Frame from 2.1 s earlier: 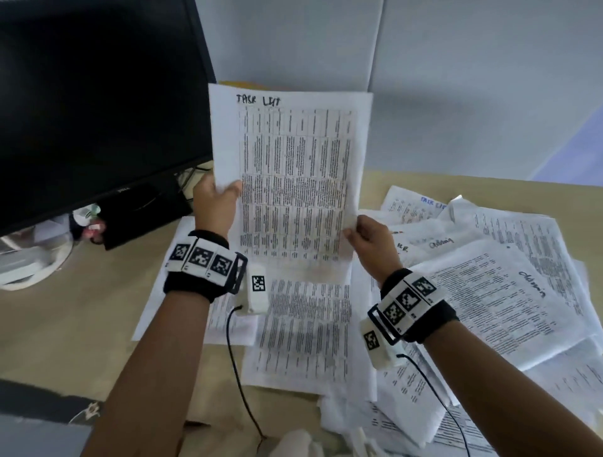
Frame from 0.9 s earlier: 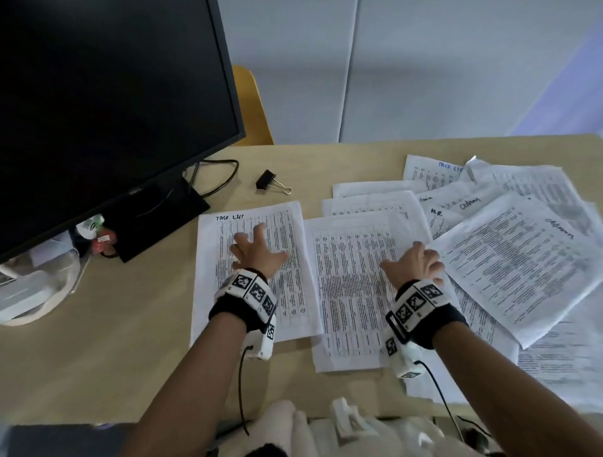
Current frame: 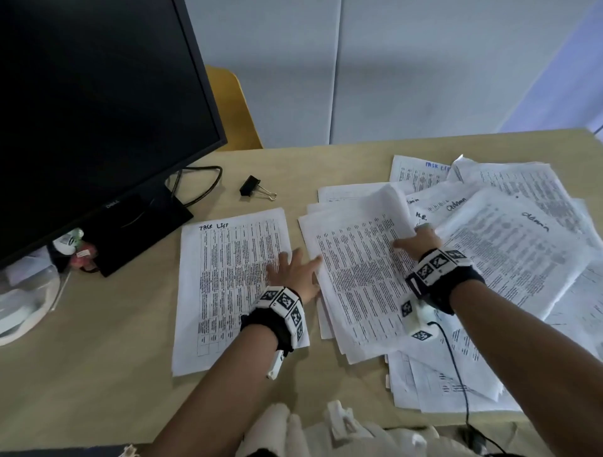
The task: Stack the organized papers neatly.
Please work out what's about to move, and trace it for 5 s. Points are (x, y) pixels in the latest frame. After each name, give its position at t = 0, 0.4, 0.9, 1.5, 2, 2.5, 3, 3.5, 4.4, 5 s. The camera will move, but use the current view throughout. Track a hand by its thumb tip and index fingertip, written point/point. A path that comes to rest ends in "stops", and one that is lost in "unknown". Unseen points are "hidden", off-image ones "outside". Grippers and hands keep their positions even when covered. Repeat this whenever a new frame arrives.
bundle of printed table sheets: (363, 271) (351, 220) (356, 203) (253, 212) (243, 286) (274, 279) stops
printed sheets headed Admin: (509, 254) (509, 254) (509, 254) (509, 254) (509, 254) (509, 254) (478, 251) (507, 237) (460, 218) (544, 162)
left hand: (317, 285)/(320, 255) (315, 218)/(287, 221) (321, 177)/(305, 166) (205, 188)/(201, 183) (198, 275)/(182, 277) (250, 262)/(212, 248) (395, 265)/(370, 252) (389, 242)/(377, 244) (387, 234)/(401, 235) (420, 247)/(410, 240)
right hand: (392, 245)/(414, 236) (383, 210)/(391, 208) (391, 182)/(414, 191) (315, 228)/(321, 234) (293, 294)/(299, 272) (326, 272)/(336, 254) (482, 268)/(526, 254) (586, 236)/(569, 235) (517, 193)/(514, 201) (601, 163)/(598, 166)

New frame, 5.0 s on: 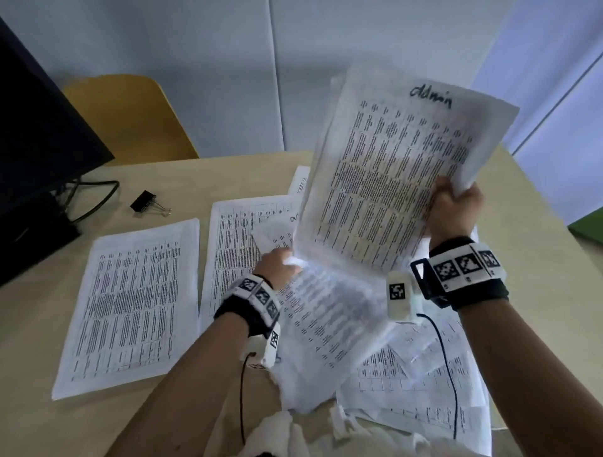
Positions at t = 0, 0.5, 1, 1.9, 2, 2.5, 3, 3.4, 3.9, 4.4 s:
printed sheets headed Admin: (391, 179) (329, 279) (331, 278) (370, 218) (366, 222) hidden hidden hidden hidden hidden
bundle of papers headed HR: hidden hidden hidden (321, 275) (315, 288) (326, 244) (329, 260) (313, 241) (318, 247) (314, 151)
left hand: (295, 264)/(293, 255) (269, 248)/(274, 266) (273, 267)/(274, 272) (262, 248)/(266, 239) (259, 254)/(267, 239) (289, 233)/(266, 193) (302, 280)/(271, 254) (284, 247)/(264, 251) (289, 254)/(261, 249) (251, 158)/(238, 147)
right hand: (440, 181)/(437, 184) (361, 262)/(371, 246) (376, 253)/(375, 251) (393, 257)/(383, 250) (386, 237)/(398, 223) (376, 232)/(373, 239) (369, 260)/(364, 255) (342, 238)/(342, 245) (351, 249)/(356, 223) (384, 167)/(415, 139)

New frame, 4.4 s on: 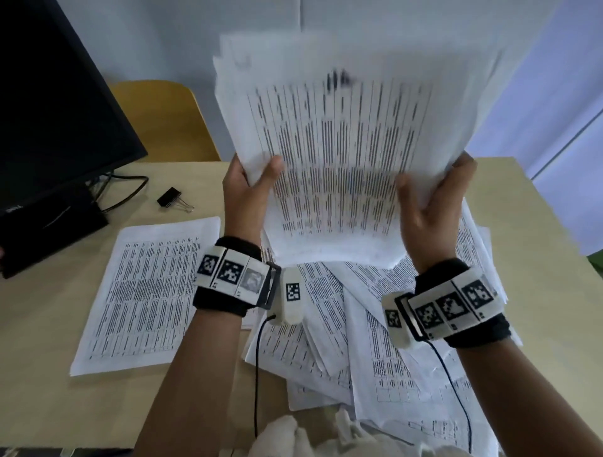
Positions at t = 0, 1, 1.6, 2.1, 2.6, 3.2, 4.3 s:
bundle of papers headed HR: (344, 155) (326, 209) (172, 192) (151, 286) (152, 293) stops
bundle of papers headed Admin: hidden hidden (408, 281) (408, 281) (408, 281) (416, 273) (383, 263)
left hand: (282, 160)/(271, 149) (284, 193)/(275, 188) (124, 190)/(125, 177) (107, 281)/(109, 273) (135, 284)/(107, 272) (302, 281)/(284, 272) (337, 267)/(326, 271)
right hand: (407, 176)/(438, 152) (386, 226)/(397, 209) (239, 244)/(245, 237) (217, 304)/(216, 298) (221, 294)/(232, 272) (384, 291)/(387, 273) (399, 232)/(388, 241)

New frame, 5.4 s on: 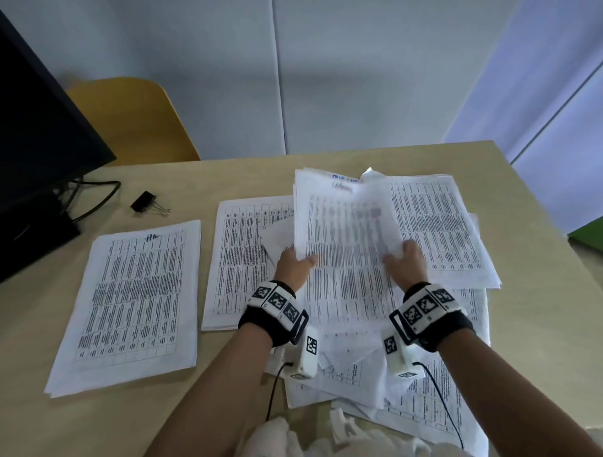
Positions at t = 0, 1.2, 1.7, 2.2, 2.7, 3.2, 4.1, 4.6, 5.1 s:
bundle of papers headed Admin: (347, 254) (383, 232) (358, 273) (375, 277) (329, 295) (322, 292) (315, 216) (315, 208) (309, 200)
left hand: (318, 251)/(302, 248) (288, 265)/(297, 256) (294, 220)/(292, 248) (180, 124)/(178, 172) (270, 250)/(264, 250) (278, 271)/(262, 255) (267, 186)/(253, 179) (266, 182)/(264, 176) (263, 197)/(255, 183)
right hand: (386, 258)/(393, 249) (416, 203)/(413, 214) (405, 245)/(403, 248) (427, 260)/(417, 258) (375, 242)/(367, 250) (342, 271)/(333, 258) (362, 178)/(420, 138) (392, 167)/(411, 136) (374, 207)/(373, 196)

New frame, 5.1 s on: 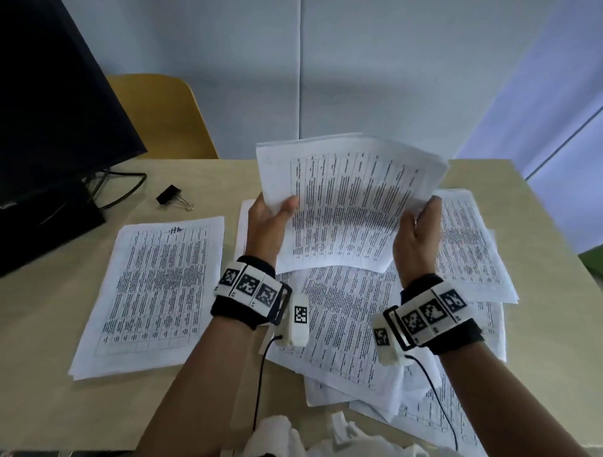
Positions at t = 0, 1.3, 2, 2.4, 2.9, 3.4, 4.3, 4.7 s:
bundle of papers headed Admin: (347, 203) (142, 276) (147, 293) stops
bundle of printed table sheets: (344, 325) (344, 325) (344, 325) (355, 302) (341, 305) (325, 288) (312, 186) (310, 210)
left hand: (300, 197)/(291, 183) (106, 254)/(108, 244) (155, 270)/(124, 246) (260, 265)/(260, 261) (317, 278)/(308, 275) (289, 261)/(288, 271) (265, 180)/(262, 167) (262, 177)/(243, 167)
right hand: (407, 214)/(409, 203) (205, 283)/(214, 282) (240, 275)/(250, 258) (306, 299)/(323, 284) (349, 274)/(358, 279) (340, 263)/(351, 237) (346, 230)/(353, 215) (369, 218)/(380, 192)

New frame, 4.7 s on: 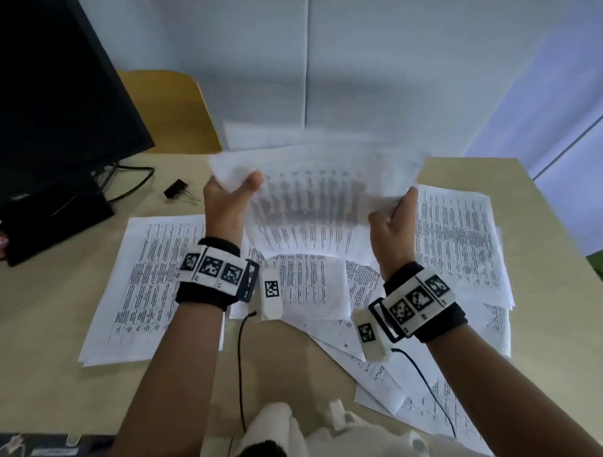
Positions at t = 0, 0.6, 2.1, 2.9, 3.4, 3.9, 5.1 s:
bundle of printed table sheets: (316, 203) (311, 201) (170, 282) (170, 282) hidden hidden hidden
stack of printed table sheets: (301, 283) (301, 283) (301, 283) (133, 183) (139, 280) (145, 284) (52, 238)
left hand: (270, 169)/(250, 160) (277, 200)/(272, 194) (206, 272)/(187, 233) (117, 200)/(159, 208) (124, 267)/(117, 260) (144, 283)/(119, 273) (48, 168)/(54, 145)
right hand: (374, 212)/(386, 187) (367, 233)/(365, 206) (309, 272)/(355, 260) (224, 203)/(223, 218) (214, 294)/(222, 290) (203, 285)/(215, 285) (199, 168)/(205, 145)

